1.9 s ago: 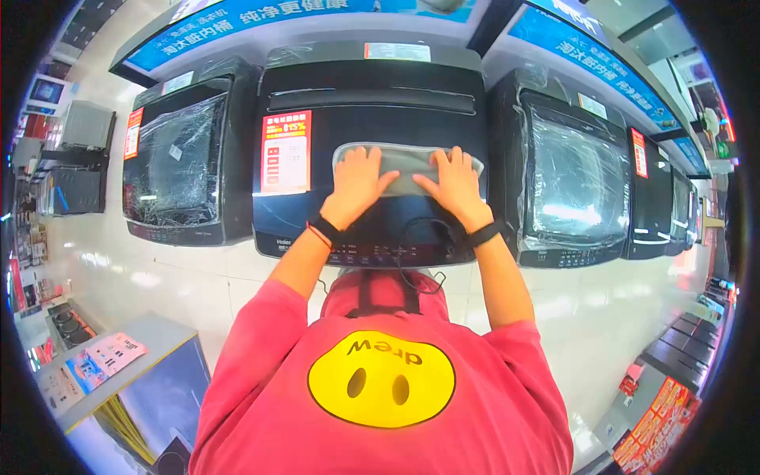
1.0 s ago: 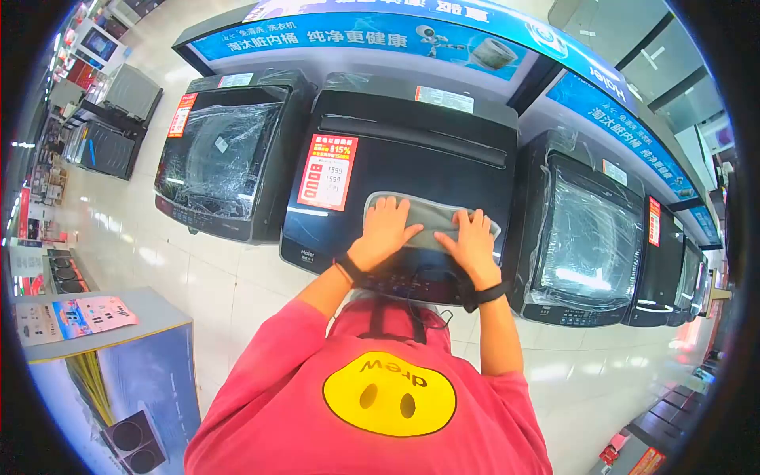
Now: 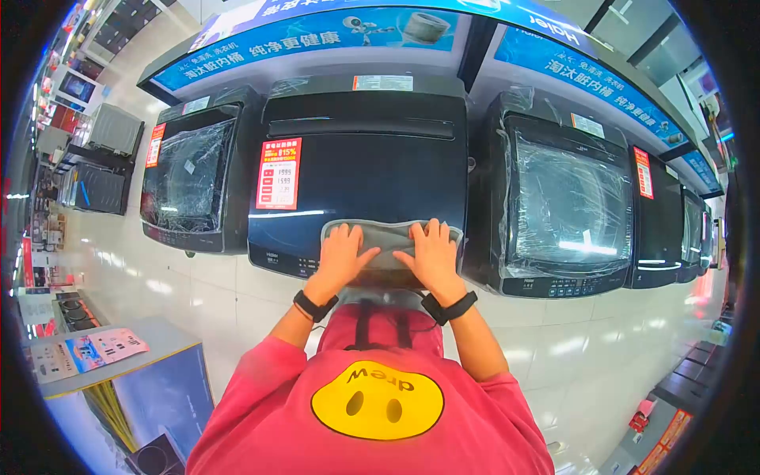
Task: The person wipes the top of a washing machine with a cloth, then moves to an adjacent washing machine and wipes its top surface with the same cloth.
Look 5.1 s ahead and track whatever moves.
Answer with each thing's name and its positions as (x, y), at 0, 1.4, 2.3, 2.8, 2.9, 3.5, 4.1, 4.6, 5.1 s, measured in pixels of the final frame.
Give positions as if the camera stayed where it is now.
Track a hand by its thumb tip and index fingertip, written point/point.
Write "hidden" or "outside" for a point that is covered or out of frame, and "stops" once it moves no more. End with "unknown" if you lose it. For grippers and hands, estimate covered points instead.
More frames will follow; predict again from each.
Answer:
gray cleaning cloth: (389, 246) (406, 224) (403, 218) (402, 216) (401, 229) (400, 199) (388, 235) (387, 222) (383, 228)
left hand: (378, 251)/(357, 244) (394, 232)/(374, 222) (393, 225)/(374, 211) (391, 221)/(374, 204) (390, 233)/(372, 215) (390, 208)/(374, 189) (379, 241)/(363, 223) (376, 227)/(358, 209) (372, 233)/(354, 220)
right hand: (398, 256)/(414, 236) (414, 233)/(432, 214) (411, 227)/(427, 206) (410, 227)/(427, 207) (409, 242)/(425, 221) (408, 212)/(425, 190) (396, 245)/(414, 225) (395, 233)/(413, 213) (393, 236)/(411, 218)

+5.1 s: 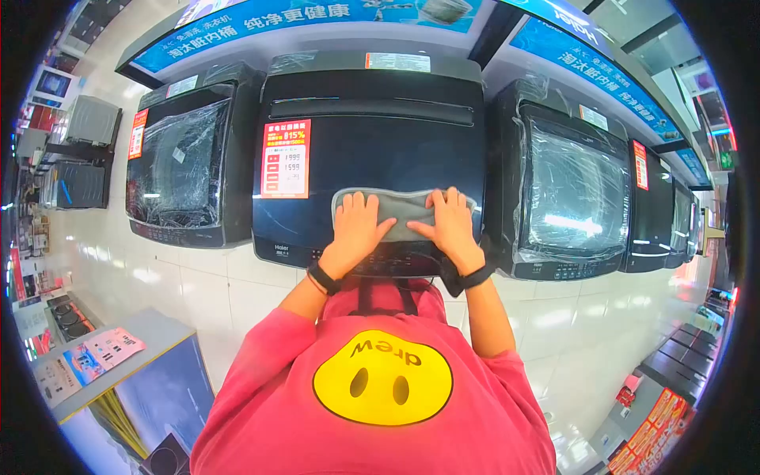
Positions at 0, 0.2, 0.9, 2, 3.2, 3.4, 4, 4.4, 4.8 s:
gray cleaning cloth: (403, 216) (402, 199) (401, 215) (399, 207) (394, 217) (395, 204) (393, 222) stops
left hand: (392, 222)/(372, 208) (392, 205)/(371, 190) (389, 219)/(370, 203) (389, 215)/(372, 197) (384, 222)/(367, 203) (386, 209)/(370, 190) (381, 226)/(365, 209) stops
right hand: (413, 224)/(432, 205) (413, 207)/(432, 187) (411, 224)/(429, 204) (408, 217)/(427, 197) (403, 227)/(423, 208) (403, 212)/(423, 194) (402, 232)/(419, 210) stops

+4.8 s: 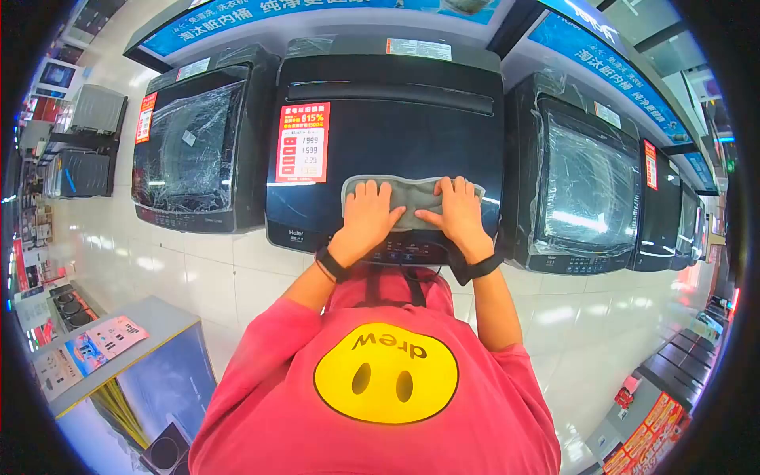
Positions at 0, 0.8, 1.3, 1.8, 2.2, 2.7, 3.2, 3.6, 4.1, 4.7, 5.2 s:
gray cleaning cloth: (411, 203) (413, 198) (423, 188) (429, 224) (437, 202) (443, 231) (447, 200) (447, 160) (450, 192) (454, 150) (445, 199)
left hand: (400, 211)/(384, 194) (402, 205)/(386, 187) (410, 194)/(394, 179) (417, 227)/(403, 214) (426, 199)/(411, 186) (431, 229)/(419, 217) (437, 201)/(422, 190) (438, 159)/(423, 149) (439, 192)/(429, 182) (445, 150)/(437, 139) (435, 198)/(429, 187)
right hand: (420, 213)/(439, 193) (420, 208)/(441, 190) (430, 195)/(454, 180) (437, 229)/(457, 216) (444, 208)/(463, 195) (449, 238)/(466, 223) (453, 205)/(471, 192) (454, 164)/(472, 154) (457, 197)/(473, 185) (459, 156)/(471, 144) (452, 205)/(461, 190)

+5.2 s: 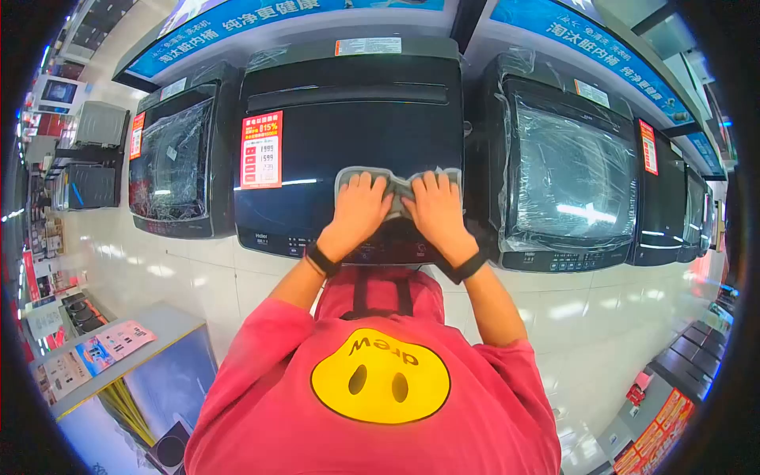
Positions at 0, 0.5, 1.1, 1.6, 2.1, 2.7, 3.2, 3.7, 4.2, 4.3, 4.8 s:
gray cleaning cloth: (398, 196) (392, 194) (381, 192) (382, 221) (335, 230) (290, 243) (275, 248) (300, 251) (380, 257) (399, 258) (432, 252)
left hand: (388, 196)/(380, 185) (382, 196)/(370, 186) (371, 196)/(358, 188) (372, 225)/(361, 213) (325, 232)/(313, 223) (278, 243)/(267, 240) (260, 241)/(252, 239) (285, 244)/(278, 242) (365, 249)/(356, 249) (385, 252)/(377, 251) (425, 253)/(417, 251)
right hand: (406, 202)/(414, 186) (402, 196)/(411, 179) (393, 188)/(403, 173) (392, 227)/(406, 222) (347, 231)/(359, 223) (303, 249)/(307, 238) (288, 263)/(285, 247) (313, 260)/(316, 248) (394, 259)/(401, 247) (410, 258)/(418, 246) (443, 252)/(451, 242)

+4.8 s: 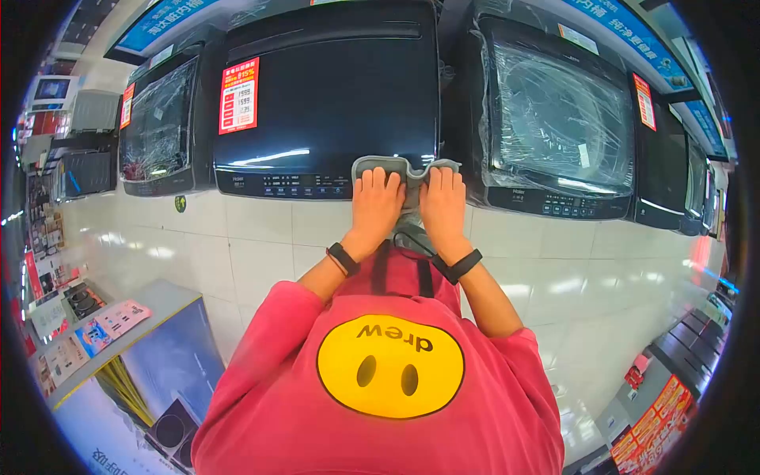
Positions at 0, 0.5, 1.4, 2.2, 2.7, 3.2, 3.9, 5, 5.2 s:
gray cleaning cloth: (410, 185) (367, 186) (323, 190) (403, 186) (402, 186) (341, 183) (367, 163) (376, 95) (374, 95)
left hand: (402, 186)/(394, 184) (348, 187)/(337, 187) (302, 183)/(297, 183) (392, 196)/(389, 186) (391, 195)/(390, 188) (331, 190)/(328, 186) (350, 150)/(344, 145) (367, 99)/(353, 79) (377, 127)/(350, 79)
right hand: (422, 185)/(429, 173) (379, 199)/(382, 177) (333, 199)/(335, 185) (419, 208)/(416, 183) (415, 205)/(412, 182) (353, 199)/(347, 182) (386, 163)/(391, 149) (393, 114)/(404, 83) (390, 118)/(404, 82)

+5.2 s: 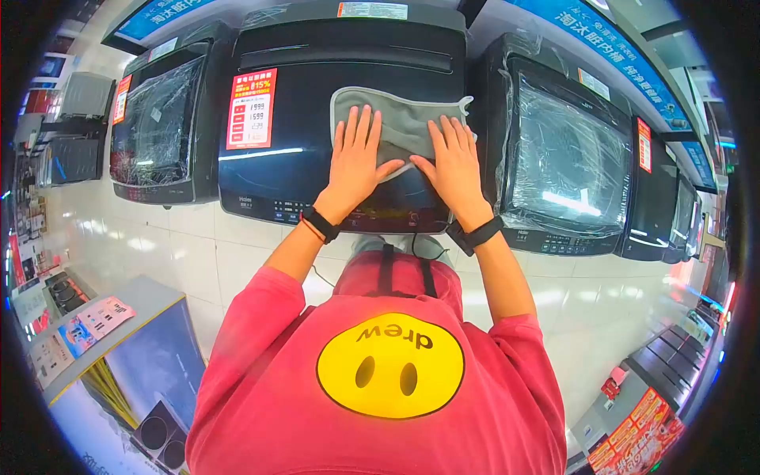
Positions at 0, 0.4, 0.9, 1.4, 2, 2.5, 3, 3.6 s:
gray cleaning cloth: (401, 131) (397, 165) (398, 161) (399, 152) (394, 122) (393, 174) (387, 144) (395, 192)
left hand: (399, 163)/(378, 110) (375, 218)/(374, 140) (386, 207)/(377, 128) (378, 203)/(379, 121) (385, 166)/(377, 84) (385, 227)/(384, 151) (395, 181)/(379, 114) (389, 222)/(390, 168)
right hand: (415, 156)/(433, 122) (410, 179)/(435, 139) (411, 185)/(436, 132) (410, 193)/(432, 116) (392, 154)/(421, 81) (387, 218)/(401, 149) (375, 158)/(398, 103) (389, 213)/(415, 172)

